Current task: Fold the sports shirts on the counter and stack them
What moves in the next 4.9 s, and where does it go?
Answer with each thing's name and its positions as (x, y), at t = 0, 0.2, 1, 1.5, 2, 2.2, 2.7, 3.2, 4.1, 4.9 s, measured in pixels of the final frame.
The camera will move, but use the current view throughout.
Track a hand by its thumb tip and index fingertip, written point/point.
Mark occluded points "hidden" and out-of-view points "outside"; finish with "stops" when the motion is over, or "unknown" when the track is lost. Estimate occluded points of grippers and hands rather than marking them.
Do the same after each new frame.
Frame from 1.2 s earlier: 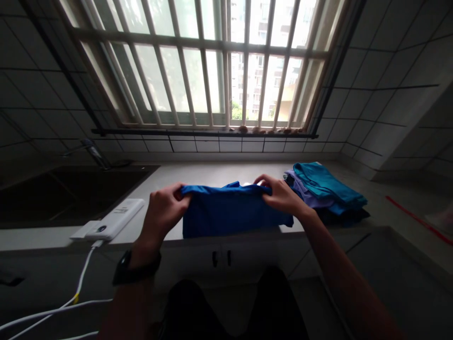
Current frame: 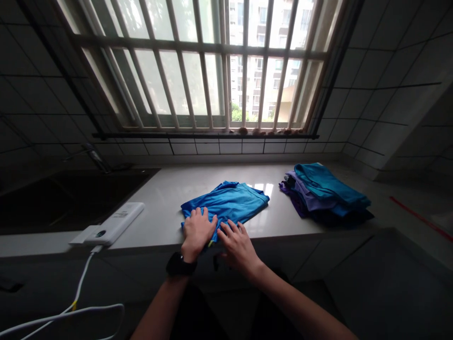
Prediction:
royal blue sports shirt: (225, 208) (219, 214) (219, 207) (221, 207) (184, 204) (180, 192) (175, 192) stops
teal sports shirt: (328, 184) (328, 184) (328, 184) (328, 184) (328, 184) (328, 184) (328, 184) (328, 184) (322, 178) (248, 200)
left hand: (214, 214)/(206, 210) (214, 223)/(205, 227) (197, 202)/(196, 191) (219, 217)/(217, 208) (193, 209)/(184, 212) (189, 195)/(182, 199) (193, 197)/(196, 201) (222, 194)/(227, 193) (223, 196)/(227, 195) (230, 200)/(230, 190)
right hand: (216, 255)/(213, 234) (231, 240)/(225, 238) (243, 199)/(235, 194) (236, 217)/(236, 219) (219, 236)/(213, 236) (228, 237)/(220, 237) (243, 227)/(238, 224) (247, 228)/(239, 220) (310, 171)/(309, 172) (246, 177)/(248, 183)

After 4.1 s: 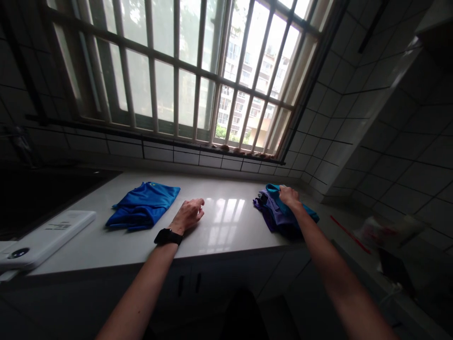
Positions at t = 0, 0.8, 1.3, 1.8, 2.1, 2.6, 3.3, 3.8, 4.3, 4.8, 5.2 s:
teal sports shirt: (289, 199) (227, 214) (228, 215) (219, 213) (219, 215) (222, 217) (218, 215) stops
left hand: (201, 210)/(204, 209) (207, 215)/(208, 205) (205, 217)/(211, 216) (177, 196)/(180, 195) (194, 199)/(193, 190) (209, 217)/(209, 201) (194, 202)/(193, 194) (201, 209)/(201, 205) (200, 201)/(199, 206) stops
right hand: (280, 192)/(278, 193) (227, 193)/(228, 198) (226, 200)/(223, 196) (247, 190)/(246, 192) (238, 193)/(236, 193) (229, 202)/(227, 203) (222, 208)/(227, 198) (239, 194)/(233, 194) (240, 193)/(238, 193) (230, 202)/(230, 196) (240, 195)/(239, 199)

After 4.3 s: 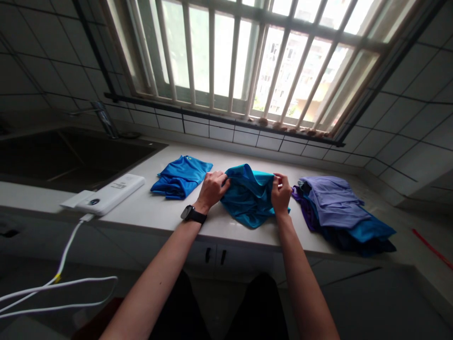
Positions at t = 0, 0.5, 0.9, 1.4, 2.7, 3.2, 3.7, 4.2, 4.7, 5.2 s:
teal sports shirt: (250, 195) (249, 195) (250, 196) (251, 195) (252, 195) (258, 200) (282, 202) (265, 222) (233, 223) (227, 235)
left hand: (229, 180)/(228, 184) (227, 178)/(225, 184) (229, 180)/(226, 183) (206, 171)/(207, 170) (193, 167)/(196, 168) (239, 199)/(239, 195) (233, 230)/(233, 221) (263, 139)/(257, 148) (239, 135)/(235, 143) (234, 141)/(227, 151)
right hand: (276, 176)/(273, 176) (262, 185)/(262, 178) (275, 178)/(273, 183) (296, 179)/(290, 184) unknown

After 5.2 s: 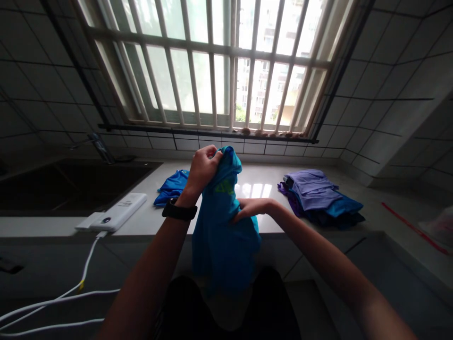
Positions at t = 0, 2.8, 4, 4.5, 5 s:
teal sports shirt: (225, 227) (227, 225) (228, 221) (230, 219) (231, 219)
left hand: (220, 152)/(216, 160) (233, 197)/(235, 193) (225, 189)/(225, 185) (226, 187)/(225, 183) (228, 189)/(228, 188)
right hand: (230, 221)/(221, 215) (264, 197)/(267, 192) (249, 186)/(249, 181) (241, 189)/(243, 184) (283, 188)/(287, 182)

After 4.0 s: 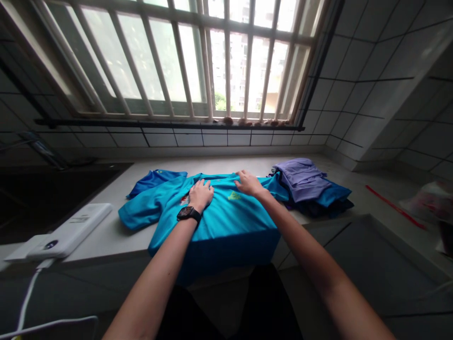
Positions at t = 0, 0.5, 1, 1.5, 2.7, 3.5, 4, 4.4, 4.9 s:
left hand: (210, 187)/(210, 182) (210, 185)/(209, 181) (213, 187)/(213, 185) (212, 187)/(213, 186) (212, 188)/(213, 186) (143, 206)/(130, 201) (146, 176)/(138, 175) (180, 189)/(173, 185) (171, 181)/(169, 179)
right hand: (235, 181)/(235, 176) (228, 185)/(230, 179) (271, 180)/(275, 174) (266, 169)/(267, 168) (244, 187)/(245, 180) (245, 185)/(250, 180) stops

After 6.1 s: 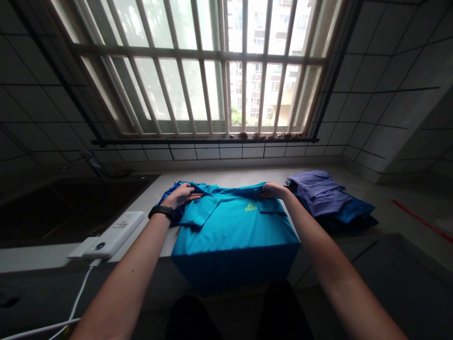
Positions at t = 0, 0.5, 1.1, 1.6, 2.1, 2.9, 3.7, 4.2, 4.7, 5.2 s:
teal sports shirt: (234, 233) (237, 233) (241, 229) (239, 221) (242, 229) (242, 222) (242, 225) (242, 223) (235, 222) (242, 222)
left hand: (201, 188)/(196, 187) (195, 209)/(194, 200) (210, 221)/(211, 220) unknown
right hand: (260, 190)/(258, 190) (272, 203)/(269, 210) (280, 216)/(269, 216) (274, 194)/(267, 196) (293, 234)/(293, 237) (299, 220)/(296, 221) (282, 231)/(274, 222) (276, 208)/(277, 201) (258, 190)/(253, 185) (239, 196)/(250, 191)

